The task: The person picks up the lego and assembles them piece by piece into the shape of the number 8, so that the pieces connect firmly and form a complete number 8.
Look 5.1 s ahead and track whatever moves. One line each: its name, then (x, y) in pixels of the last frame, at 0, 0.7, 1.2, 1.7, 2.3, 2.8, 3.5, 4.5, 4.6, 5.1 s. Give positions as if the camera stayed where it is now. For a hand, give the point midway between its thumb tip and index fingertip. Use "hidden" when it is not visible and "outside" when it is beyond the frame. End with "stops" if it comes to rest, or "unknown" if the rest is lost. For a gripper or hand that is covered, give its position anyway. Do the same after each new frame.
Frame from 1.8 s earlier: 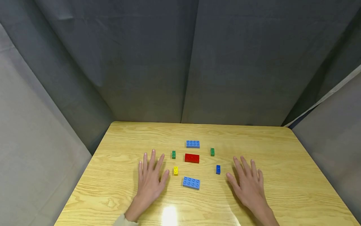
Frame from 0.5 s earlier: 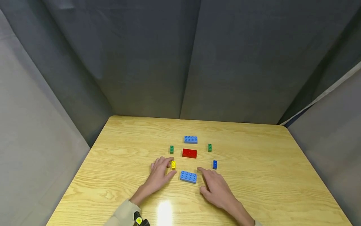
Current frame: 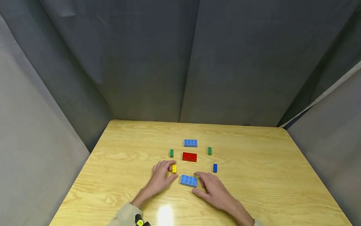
small yellow lego brick: (174, 169) (174, 169) (175, 169) (175, 170) (176, 171) (176, 171) (177, 171) (180, 171) stops
left hand: (182, 167) (182, 168) (182, 169) (182, 169) (183, 170) (183, 170) (184, 170) (187, 171) stops

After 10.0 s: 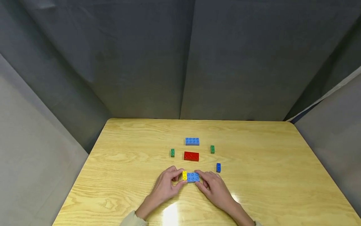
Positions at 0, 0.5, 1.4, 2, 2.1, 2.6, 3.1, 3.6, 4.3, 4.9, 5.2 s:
right hand: (199, 175) (200, 176) (199, 177) (198, 177) (198, 177) (202, 175) (212, 169) (218, 167) (220, 166) (218, 168) (215, 168)

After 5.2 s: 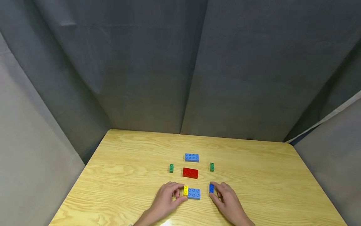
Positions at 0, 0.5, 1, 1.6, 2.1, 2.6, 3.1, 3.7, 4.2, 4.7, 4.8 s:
small dark blue lego brick: (212, 188) (209, 190) (206, 190) (204, 190) (202, 190) (200, 191) stops
right hand: (214, 186) (212, 187) (209, 187) (206, 187) (205, 187) (203, 188) stops

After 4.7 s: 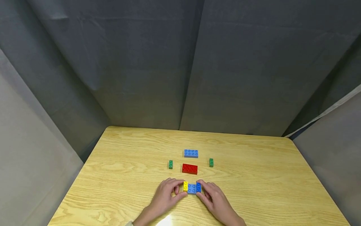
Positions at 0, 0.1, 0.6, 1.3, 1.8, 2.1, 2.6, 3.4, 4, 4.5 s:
left hand: (192, 186) (192, 186) (192, 186) (192, 186) (192, 186) (192, 185) (187, 173) (189, 167) (192, 167) unknown

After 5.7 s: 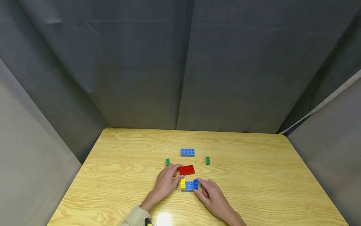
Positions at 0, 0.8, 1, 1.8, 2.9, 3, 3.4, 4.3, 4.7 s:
red 2x4 lego brick: (187, 170) (186, 171) (186, 172) (185, 172) (186, 170) (186, 170) (187, 171) (191, 177) (191, 178)
left hand: (188, 169) (188, 171) (188, 171) (187, 171) (188, 170) (188, 170) (189, 170) (193, 175) (194, 177)

